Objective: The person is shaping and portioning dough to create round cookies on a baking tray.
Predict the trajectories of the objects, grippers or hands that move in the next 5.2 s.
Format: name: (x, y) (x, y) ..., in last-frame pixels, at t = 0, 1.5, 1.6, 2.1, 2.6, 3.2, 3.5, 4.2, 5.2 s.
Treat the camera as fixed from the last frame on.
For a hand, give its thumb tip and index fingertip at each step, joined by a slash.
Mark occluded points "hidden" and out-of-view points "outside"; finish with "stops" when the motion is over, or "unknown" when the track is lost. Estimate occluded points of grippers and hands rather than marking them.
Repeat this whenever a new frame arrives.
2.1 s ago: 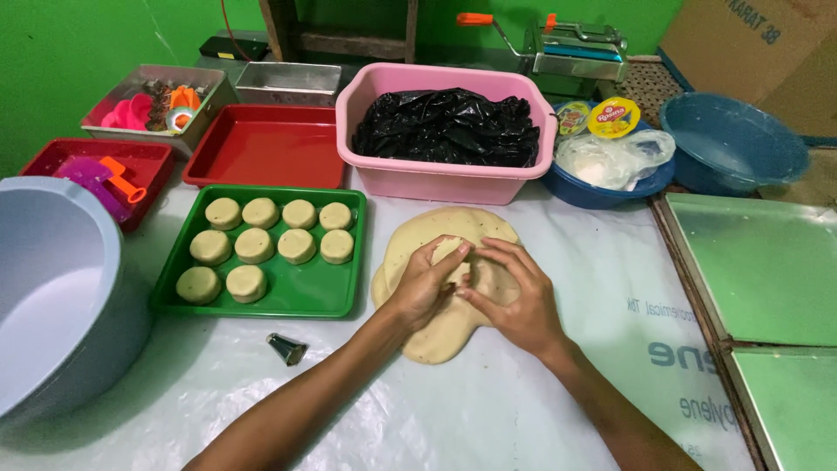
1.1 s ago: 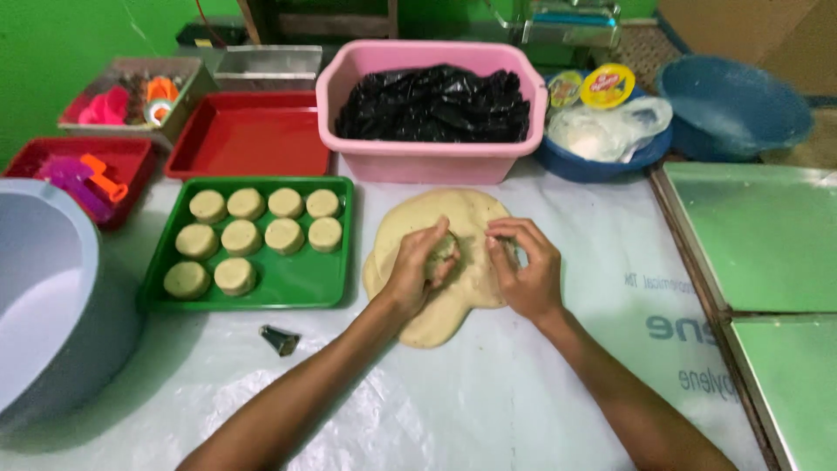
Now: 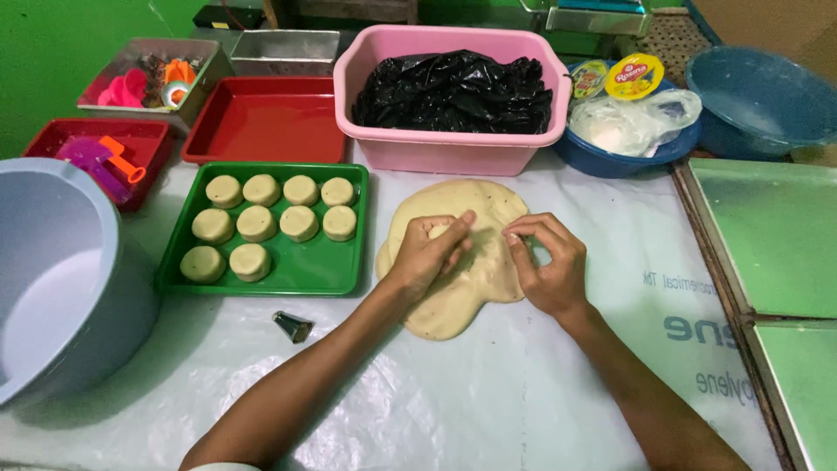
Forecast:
small round dough portion: (442, 235) (547, 265) (542, 265) (547, 246) (541, 244) (524, 254) (517, 262) (516, 255) (509, 263)
left hand: (470, 216)/(469, 250) (448, 217)/(482, 216) (451, 219)/(483, 223) (487, 245)/(502, 261) (480, 237)/(493, 259) (470, 229)/(484, 258) (469, 228)/(484, 257) (475, 232)/(484, 250) (466, 224)/(482, 247)
right hand: (515, 235)/(506, 237) (511, 234)/(528, 274) (511, 236)/(530, 274) (519, 233)/(523, 229) (517, 232)/(509, 210) (494, 231)/(503, 264) (487, 241)/(498, 280) (538, 233)/(508, 250) (511, 240)/(491, 241)

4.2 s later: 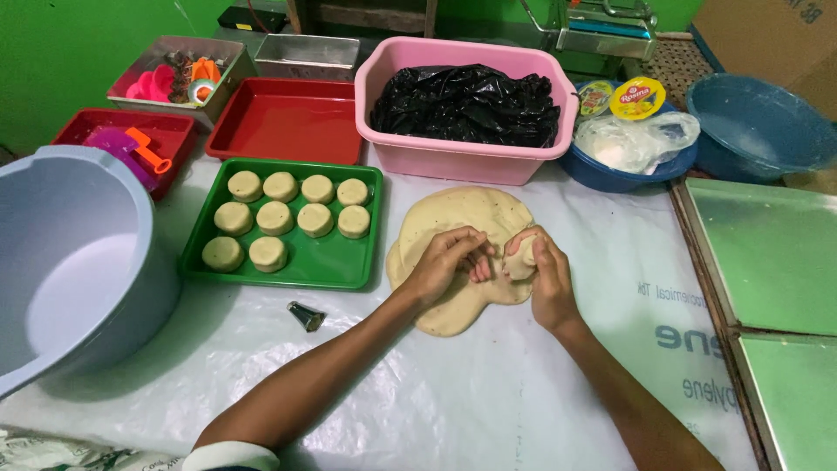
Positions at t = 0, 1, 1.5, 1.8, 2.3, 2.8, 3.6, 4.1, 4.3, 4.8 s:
small round dough portion: (522, 258) (514, 265) (499, 253) (482, 255) (469, 255) (466, 266) (469, 260) (474, 263) stops
left hand: (482, 235)/(490, 252) (474, 227)/(488, 250) (476, 220)/(495, 237) (502, 243)/(504, 249) (488, 238)/(499, 240) (489, 230)/(488, 264) (504, 250)/(493, 274) (504, 251)/(495, 279) (500, 240)/(494, 278) (496, 233)/(493, 272)
right hand: (544, 237)/(513, 253) (517, 243)/(498, 243) (498, 256)/(495, 215) (481, 256)/(476, 218) (497, 258)/(508, 213) (474, 268)/(483, 235) (478, 271)/(476, 275) (484, 273)/(494, 270) (486, 271)/(492, 265) (493, 253)/(496, 247)

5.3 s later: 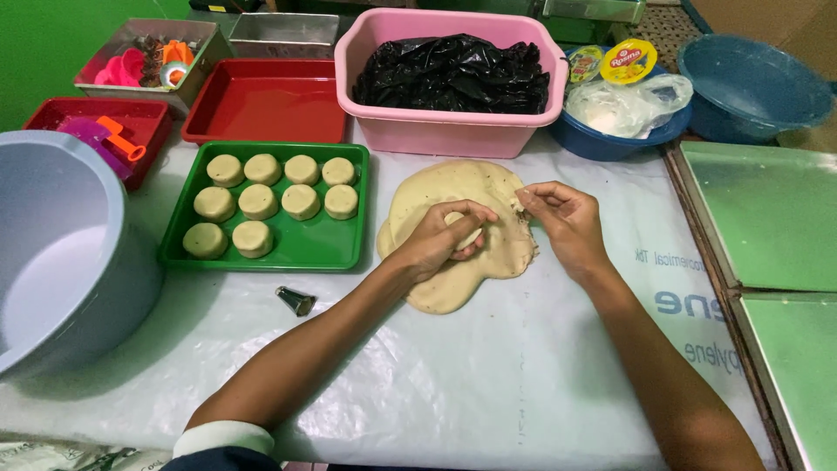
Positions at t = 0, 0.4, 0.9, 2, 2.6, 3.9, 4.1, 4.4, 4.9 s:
small round dough portion: (462, 229) (462, 226) (459, 229) (462, 236) (461, 239) (466, 244) (471, 242) (470, 244) (488, 223)
left hand: (487, 215)/(494, 222) (494, 238)/(494, 233) (489, 219)/(491, 235) (488, 208)/(480, 248) (473, 194)/(468, 251) (423, 192)/(468, 196) (429, 192)/(474, 196) (443, 198)/(479, 199) (438, 191)/(473, 200)
right hand: (520, 196)/(519, 193) (527, 214)/(526, 198) (513, 221)/(516, 220) (493, 223)/(489, 208) (492, 221)/(487, 205) (472, 201)/(455, 241) (481, 190)/(467, 233) (479, 186)/(458, 235) (472, 196)/(474, 195)

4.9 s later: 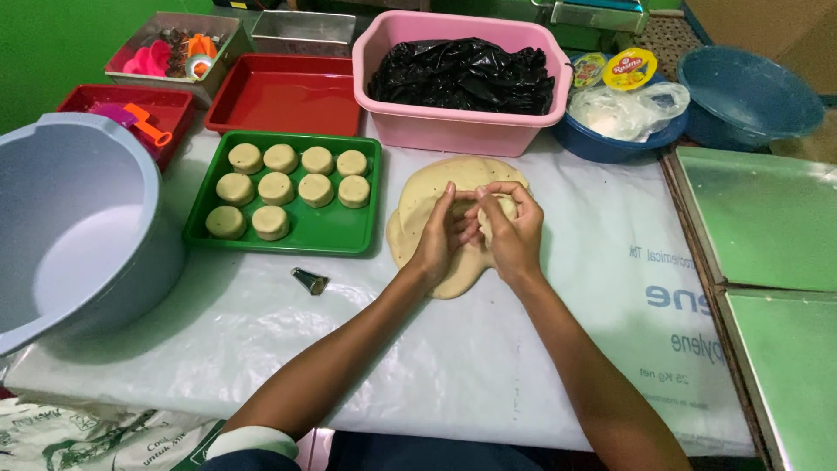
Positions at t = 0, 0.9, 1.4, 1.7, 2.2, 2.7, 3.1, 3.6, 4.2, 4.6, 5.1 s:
small round dough portion: (496, 216) (505, 225) (456, 212) (456, 225) (452, 230) (463, 227) (428, 238) (453, 235) (457, 235) (460, 234) hidden
left hand: (449, 183)/(482, 194) (447, 183)/(482, 194) (455, 190)/(470, 192) (476, 196)/(481, 210) (452, 177)/(461, 229) (436, 177)/(486, 206) (395, 162)/(460, 167) (427, 192)/(432, 141) (487, 237)/(476, 158) (446, 206)/(438, 143) (455, 225)/(451, 134)
right hand: (481, 189)/(483, 189) (511, 182)/(501, 223) (451, 211)/(448, 182) (460, 211)/(479, 164) (463, 216)/(462, 181) (448, 214)/(453, 186) (420, 236)/(416, 195) (465, 212)/(460, 165) (490, 238)/(513, 174) (484, 235)/(459, 165) (469, 215)/(455, 185)

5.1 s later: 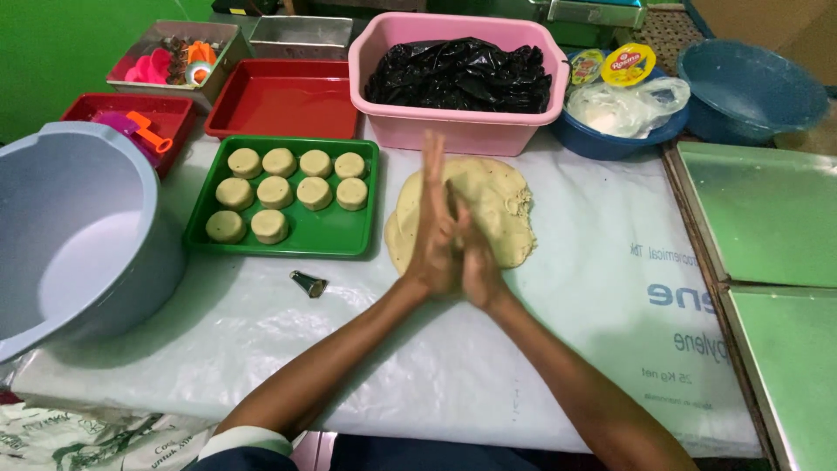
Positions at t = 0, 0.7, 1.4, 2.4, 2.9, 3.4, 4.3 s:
small round dough portion: hidden hidden hidden hidden hidden (506, 246) (453, 243)
left hand: (447, 227)/(443, 136) (452, 237)/(452, 134) (476, 241)/(456, 161) (474, 215)/(429, 139) (465, 231)/(444, 152) (522, 323)/(504, 200) (447, 245)/(439, 153)
right hand: (464, 216)/(450, 187) (491, 230)/(462, 206) (475, 227)/(457, 189) (486, 223)/(455, 178) (474, 225)/(455, 199) (548, 195)/(503, 154) (466, 221)/(442, 185)

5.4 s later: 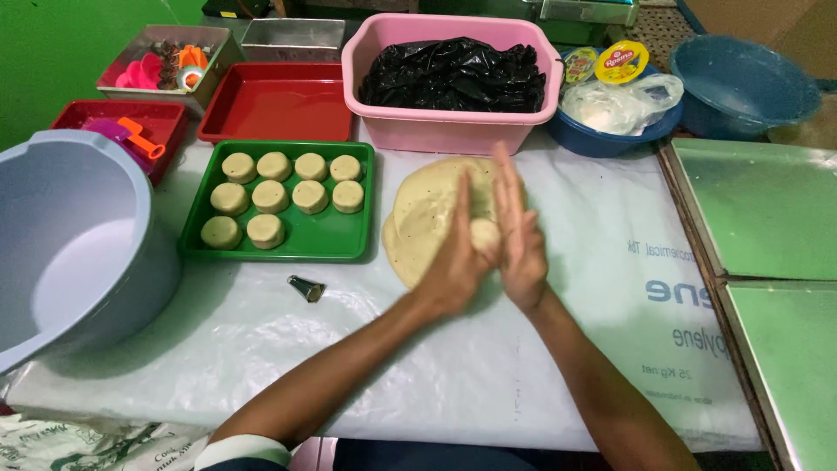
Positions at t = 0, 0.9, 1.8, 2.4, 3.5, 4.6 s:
small round dough portion: (484, 235) (440, 225) (456, 209) (455, 216) (467, 221) (465, 222)
left hand: (507, 247)/(463, 171) (424, 167)/(429, 158) (477, 226)/(467, 179) (468, 209)/(463, 176) (478, 236)/(467, 170) (475, 236)/(462, 171)
right hand: (536, 209)/(508, 142) (428, 247)/(435, 203) (445, 226)/(454, 191) (444, 235)/(449, 197) (441, 230)/(453, 213) (442, 233)/(446, 211)

